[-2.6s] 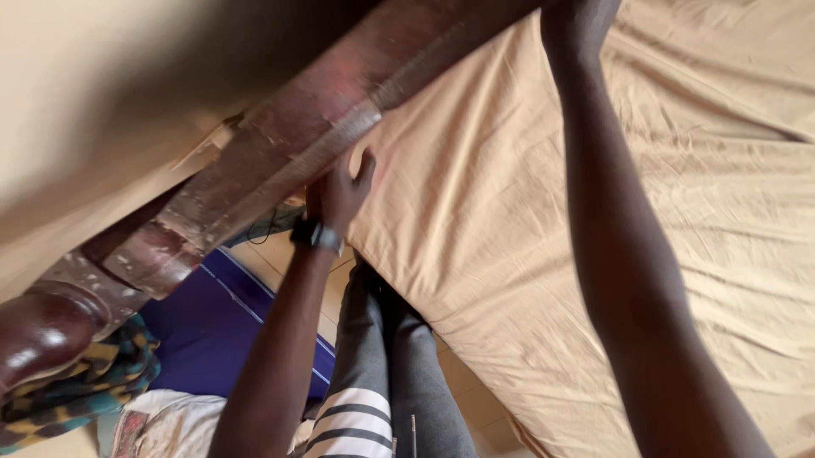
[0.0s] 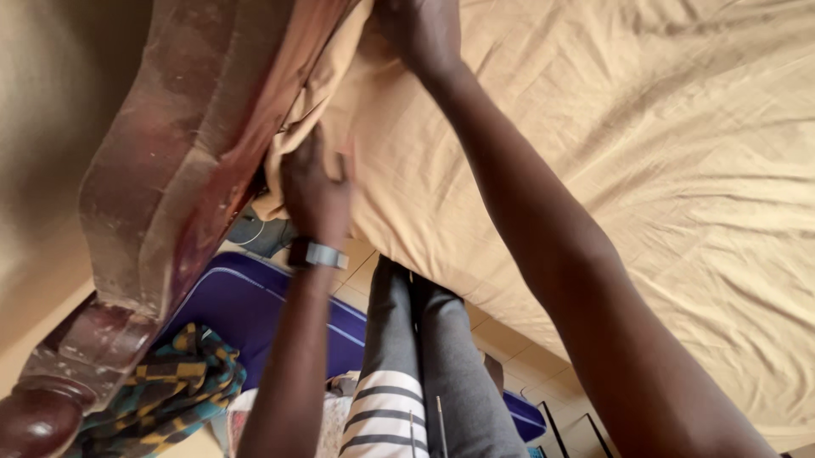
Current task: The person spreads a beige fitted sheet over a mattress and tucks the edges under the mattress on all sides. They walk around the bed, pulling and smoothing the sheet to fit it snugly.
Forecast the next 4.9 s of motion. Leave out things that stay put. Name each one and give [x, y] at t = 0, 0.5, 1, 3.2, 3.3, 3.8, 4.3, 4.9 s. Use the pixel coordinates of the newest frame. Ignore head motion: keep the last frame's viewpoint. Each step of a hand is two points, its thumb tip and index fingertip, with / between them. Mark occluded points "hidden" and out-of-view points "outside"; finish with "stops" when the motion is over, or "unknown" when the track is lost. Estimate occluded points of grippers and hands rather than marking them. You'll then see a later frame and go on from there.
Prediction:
beige fitted sheet: [599, 165] [615, 143] [588, 157] [583, 204] [573, 205] [517, 241] [483, 240] [485, 245]
left hand: [351, 144]/[320, 114] [374, 46]/[359, 25] [328, 128]/[310, 96] [293, 128]/[274, 109] [291, 125]/[280, 119] [308, 221]/[296, 200] [323, 197]/[321, 179] [292, 203]/[281, 192]

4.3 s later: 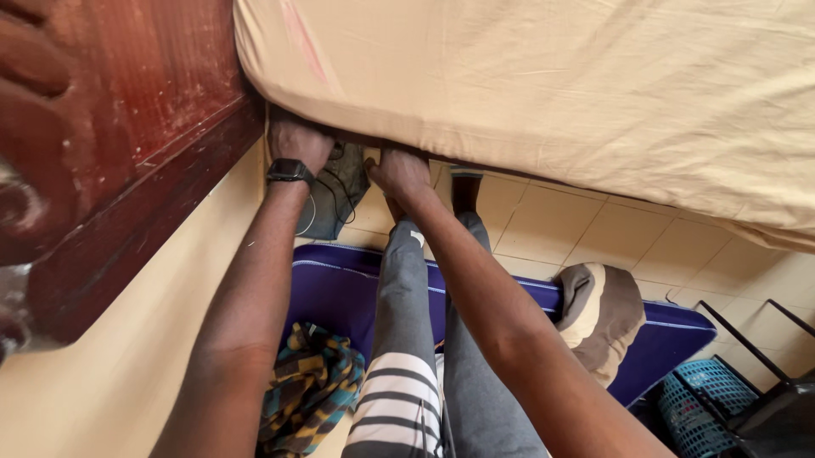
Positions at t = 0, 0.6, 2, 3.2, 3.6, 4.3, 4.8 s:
beige fitted sheet: [535, 89] [538, 87] [529, 95] [526, 81] [528, 100] [525, 108] [523, 105]
left hand: [329, 119]/[320, 100] [300, 137]/[285, 130] [298, 135]/[291, 127] [266, 28]/[302, 73] [308, 111]/[272, 75] [323, 122]/[314, 75] [344, 127]/[316, 77]
right hand: [364, 162]/[384, 138] [353, 186]/[351, 144] [310, 162]/[311, 146] [485, 173]/[494, 173] [481, 178]/[497, 171] [479, 179]/[495, 171] [472, 171]/[493, 169]

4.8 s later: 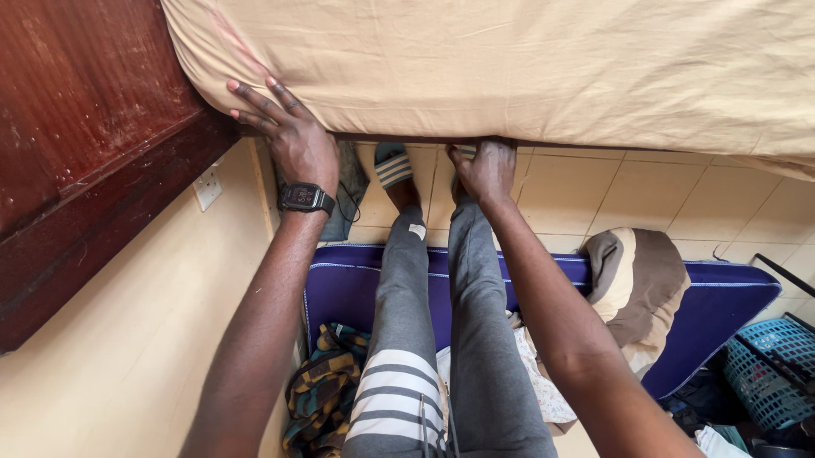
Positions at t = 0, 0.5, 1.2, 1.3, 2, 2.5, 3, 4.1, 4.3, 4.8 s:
beige fitted sheet: [484, 70] [502, 57] outside outside outside outside outside outside outside outside
left hand: [306, 125]/[265, 79] [340, 128]/[257, 76] [344, 128]/[266, 83] [362, 130]/[295, 81] [425, 101]/[390, 96] [766, 75]/[760, 8] outside outside outside outside
right hand: [448, 149]/[472, 143] [525, 146]/[515, 142] [699, 155]/[682, 160] [722, 148]/[705, 156] outside/[809, 160] [735, 232]/[730, 228] outside outside outside outside

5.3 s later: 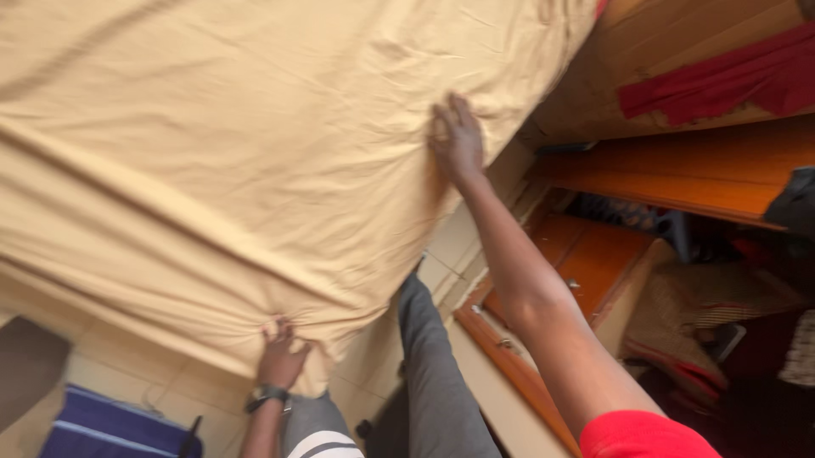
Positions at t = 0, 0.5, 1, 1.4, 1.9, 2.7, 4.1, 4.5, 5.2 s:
beige fitted sheet: [267, 153] [315, 120] [301, 85] [322, 50] [334, 56] [350, 93] [330, 141] [332, 139] [272, 125]
left hand: [312, 344]/[291, 324] [323, 318]/[291, 312] [323, 315]/[290, 313] [330, 273]/[295, 285] [396, 216]/[347, 220] [336, 341]/[347, 350] [299, 396]/[312, 400] [294, 394]/[295, 398] [295, 339]/[305, 335]
right hand: [431, 142]/[441, 105] [454, 106]/[448, 101] [436, 100]/[431, 100] [468, 84]/[483, 85] outside outside [587, 10]/outside [581, 40]/[595, 43] [349, 260]/[319, 226]

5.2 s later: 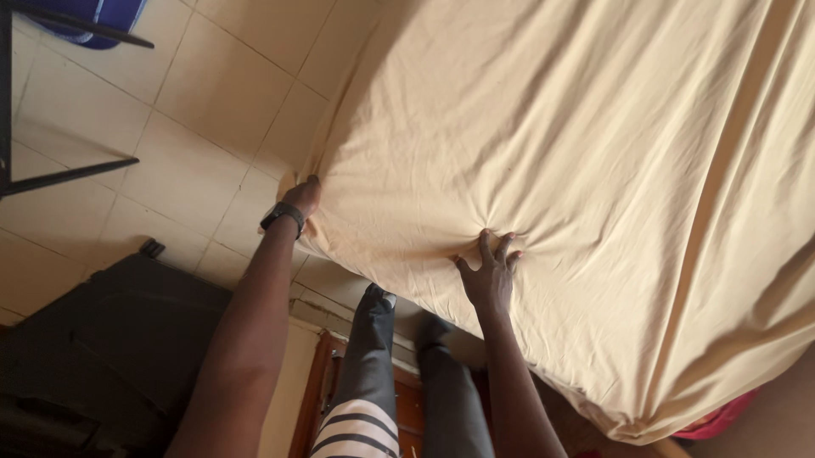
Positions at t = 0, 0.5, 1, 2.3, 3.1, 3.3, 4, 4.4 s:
beige fitted sheet: [579, 184] [603, 175] [556, 121] [528, 108] [563, 71] [549, 87] [529, 120] [492, 126]
left hand: [311, 180]/[310, 186] [328, 170]/[337, 173] [343, 191]/[346, 196] [353, 162]/[337, 144] [327, 169]/[324, 172] [322, 185]/[313, 187] [313, 195]/[311, 197] [311, 201]/[314, 198]
right hand: [453, 261]/[485, 229] [458, 262]/[489, 232] [284, 71]/[305, 21] [344, 2]/outside outside/[434, 14] outside/[431, 21] [338, 91]/[377, 101] [332, 111]/[371, 108]

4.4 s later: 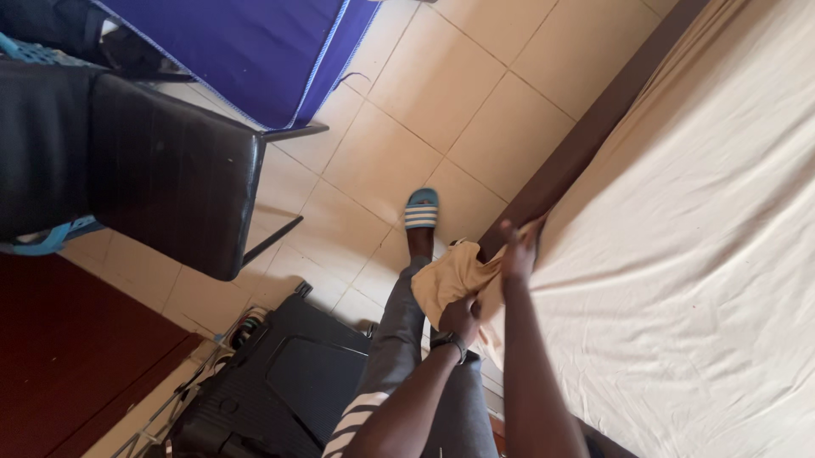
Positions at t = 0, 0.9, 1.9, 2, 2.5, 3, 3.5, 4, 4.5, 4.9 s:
beige fitted sheet: [681, 267] [648, 271] [739, 307] [733, 304] [724, 307] [723, 305] [751, 303] [761, 259] [772, 245] [805, 209]
left hand: [477, 304]/[477, 298] [452, 328]/[448, 319] [464, 299]/[460, 288] [474, 310]/[471, 297] [485, 296]/[487, 292] [531, 277]/[516, 235] [556, 255]/[547, 231] [460, 210]/[448, 217] [663, 61]/[645, 53] [774, 28]/[703, 40]
right hand: [506, 228]/[539, 220] [460, 307]/[470, 291] [478, 291]/[463, 289] [478, 306]/[473, 299] [464, 274]/[480, 271] [478, 275]/[473, 273] [538, 267]/[544, 259] [600, 102]/[634, 105] [612, 92]/[639, 101] [617, 90]/[633, 100]

